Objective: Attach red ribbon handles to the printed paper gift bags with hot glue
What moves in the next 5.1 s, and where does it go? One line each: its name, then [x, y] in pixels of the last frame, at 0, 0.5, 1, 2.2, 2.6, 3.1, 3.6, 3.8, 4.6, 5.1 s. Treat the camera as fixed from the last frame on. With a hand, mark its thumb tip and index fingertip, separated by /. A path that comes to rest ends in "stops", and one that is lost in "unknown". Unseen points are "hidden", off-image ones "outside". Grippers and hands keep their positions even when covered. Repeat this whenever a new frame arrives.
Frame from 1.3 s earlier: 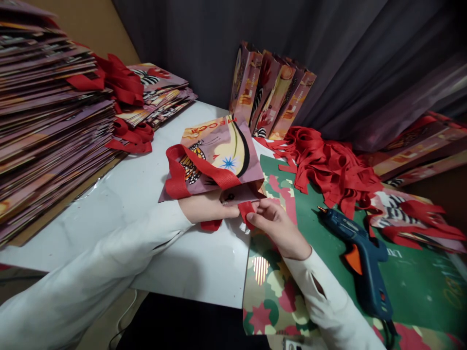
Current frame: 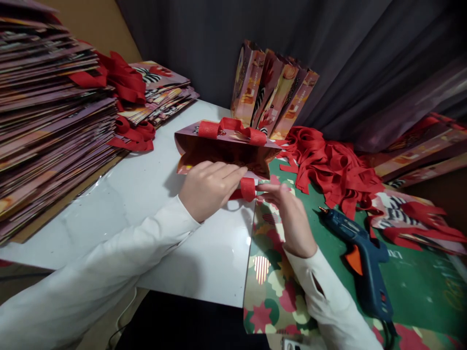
pink printed paper gift bag: [226, 151] [230, 153] [221, 146] [235, 158] [241, 157] [254, 158] [263, 160] [269, 156] [266, 159] [265, 155]
red ribbon handle: [242, 193] [243, 199] [234, 218] [247, 200] [235, 209] [247, 207] [254, 229] [260, 237] [259, 213] [258, 223]
left hand: [239, 179]/[247, 170] [242, 183]/[250, 173] [235, 173]/[244, 164] [238, 185]/[241, 180] [240, 183]/[235, 177] [223, 168]/[227, 174] unknown
right hand: [281, 182]/[260, 191] [238, 206]/[236, 207] [242, 205]/[239, 190] [263, 187]/[256, 184] [271, 182]/[266, 180] [288, 181]/[282, 180] [305, 192]/[305, 178] [307, 192]/[326, 174] [301, 198]/[321, 191] [302, 199]/[321, 191]

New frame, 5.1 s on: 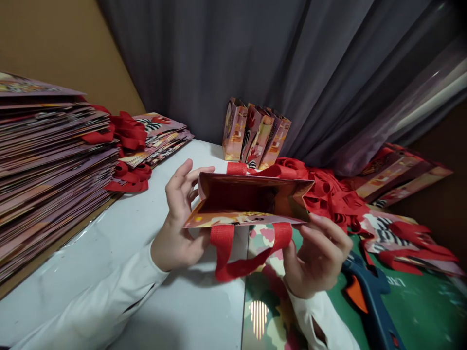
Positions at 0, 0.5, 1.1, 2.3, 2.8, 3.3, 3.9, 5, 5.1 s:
pink printed paper gift bag: [250, 198] [250, 204] [252, 210] [265, 194] [262, 196] [261, 196] [264, 195] [249, 198] [251, 198]
red ribbon handle: [247, 266] [247, 288] [249, 290] [270, 270] [270, 257] [269, 253] [269, 251] [244, 260] [242, 252]
right hand: [288, 234]/[301, 228] [290, 236]/[307, 237] [294, 241]/[311, 248] [302, 218]/[299, 210] [300, 218]/[295, 211] [298, 218]/[293, 213] [296, 218]/[293, 211] [277, 231]/[263, 213] [278, 230]/[263, 212]

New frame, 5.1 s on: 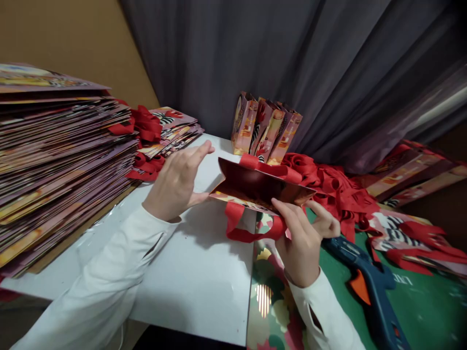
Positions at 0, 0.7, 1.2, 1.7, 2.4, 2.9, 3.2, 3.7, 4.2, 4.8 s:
pink printed paper gift bag: [261, 188] [247, 186] [249, 185] [242, 197] [241, 198] [240, 196] [241, 191] [242, 195] [241, 193] [259, 197]
red ribbon handle: [252, 236] [236, 256] [240, 261] [239, 269] [238, 273] [238, 273] [237, 258] [241, 243] [246, 243] [257, 227]
left hand: [220, 190]/[209, 142] [232, 212]/[236, 214] [232, 215]/[238, 213] [225, 225]/[248, 209] [231, 233]/[253, 218] [227, 227]/[248, 214] [239, 221]/[252, 214] [226, 207]/[226, 212] [233, 221]/[231, 216] [223, 232]/[228, 164]
right hand: [286, 219]/[271, 202] [262, 220]/[253, 212] [271, 222]/[255, 213] [259, 231]/[245, 212] [263, 236]/[256, 217] [259, 230]/[251, 213] [266, 224]/[253, 217] [275, 215]/[269, 217] [281, 217]/[273, 218] [289, 204]/[285, 221]

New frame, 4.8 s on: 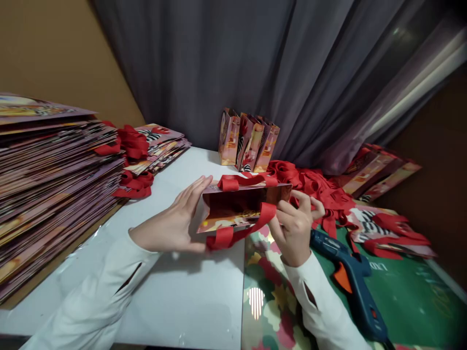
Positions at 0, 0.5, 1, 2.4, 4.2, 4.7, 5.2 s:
pink printed paper gift bag: [244, 204] [211, 232] [199, 244] [236, 187] hidden outside outside
pink printed paper gift bag: [229, 138] [229, 138] [229, 138] [229, 138] [229, 138] [229, 138] [218, 139]
red ribbon handle: [244, 231] [264, 179] hidden hidden hidden hidden hidden
left hand: [213, 240]/[214, 177] [193, 198]/[201, 182] [194, 184]/[202, 176] [214, 202]/[215, 190] unknown
right hand: [270, 208]/[269, 223] [290, 129]/[285, 150] [281, 164]/[268, 170] [266, 222]/[254, 208] outside unknown

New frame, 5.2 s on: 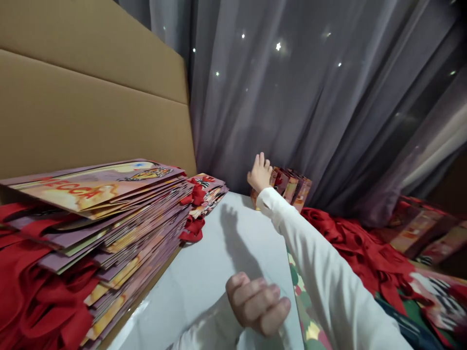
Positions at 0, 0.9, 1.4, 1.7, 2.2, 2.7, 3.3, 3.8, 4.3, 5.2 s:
pink printed paper gift bag: [261, 190] [244, 228] [242, 224] [237, 217] [244, 215] stops
red ribbon strip: hidden hidden [310, 239] [295, 249] [304, 266] stops
left hand: [278, 271]/[281, 253] [244, 260]/[243, 259] [245, 256]/[244, 254] [252, 248]/[245, 246] [244, 253]/[248, 238] [244, 253]/[247, 241] [245, 256]/[249, 245] [248, 255]/[249, 240] [252, 257]/[252, 238] [254, 257]/[255, 240]
right hand: [250, 174]/[257, 158] [272, 261]/[268, 261] [312, 249]/[308, 246] [278, 246]/[275, 252] [262, 258]/[258, 265] [261, 262]/[257, 268] [260, 261]/[258, 262] [263, 257]/[262, 262] stops

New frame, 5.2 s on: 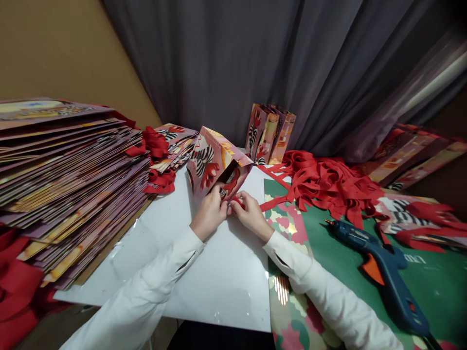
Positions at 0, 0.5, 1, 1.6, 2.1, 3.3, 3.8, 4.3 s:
red ribbon strip: [271, 204] [274, 202] [273, 203] [272, 202] [273, 202] [272, 230] [307, 231] [254, 219]
left hand: [223, 201]/[225, 185] [226, 202]/[226, 190] [227, 199]/[226, 186] [227, 200]/[226, 189] [227, 199]/[227, 184] [221, 191]/[220, 180] [223, 195]/[224, 193] [223, 203]/[226, 207]
right hand: [231, 202]/[233, 202] [230, 204]/[232, 210] [235, 200]/[235, 211] [233, 200]/[233, 209] [233, 201]/[234, 208] [311, 262]/[319, 279] unknown

